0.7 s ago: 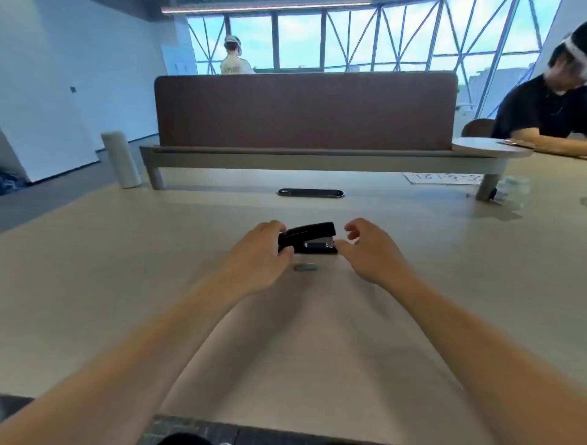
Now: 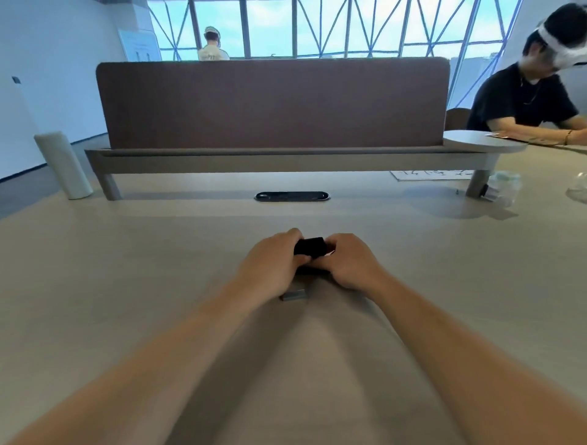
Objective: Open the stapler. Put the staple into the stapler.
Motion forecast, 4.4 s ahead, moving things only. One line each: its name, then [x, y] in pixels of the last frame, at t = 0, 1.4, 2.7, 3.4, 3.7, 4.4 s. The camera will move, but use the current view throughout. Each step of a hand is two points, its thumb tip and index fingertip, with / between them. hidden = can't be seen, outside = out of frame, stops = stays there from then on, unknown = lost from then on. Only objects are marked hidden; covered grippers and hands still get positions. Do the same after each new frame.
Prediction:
black stapler: [310, 255] [272, 265] [282, 267] stops
silver strip of staples: [293, 295] [293, 295] [302, 254] stops
left hand: [307, 252]/[300, 246] [270, 271]/[265, 251] [289, 248]/[293, 237] [294, 254]/[296, 249] [293, 253]/[294, 251] [294, 255]/[293, 255]
right hand: [307, 261]/[317, 262] [315, 260]/[320, 250] [312, 251]/[312, 253] [311, 251]/[311, 253] stops

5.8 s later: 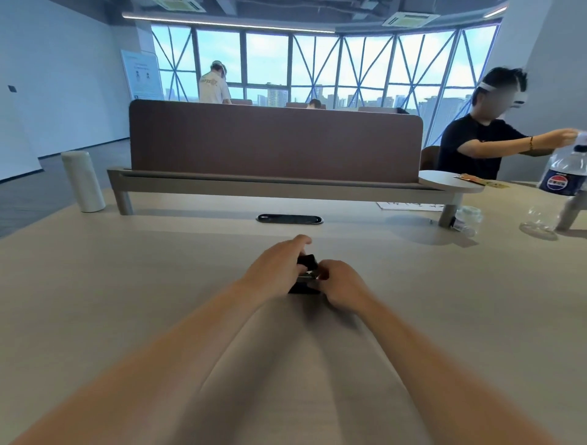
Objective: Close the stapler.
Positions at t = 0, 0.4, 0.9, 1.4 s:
black stapler: [305, 276] [303, 277] [287, 287] [185, 249]
left hand: [302, 264]/[309, 239] [295, 276]/[292, 259] [265, 291]/[268, 281] [158, 258]/[165, 260]
right hand: [311, 281]/[317, 282] [313, 282]/[318, 283] [309, 286]/[313, 291] [213, 249]/[213, 253]

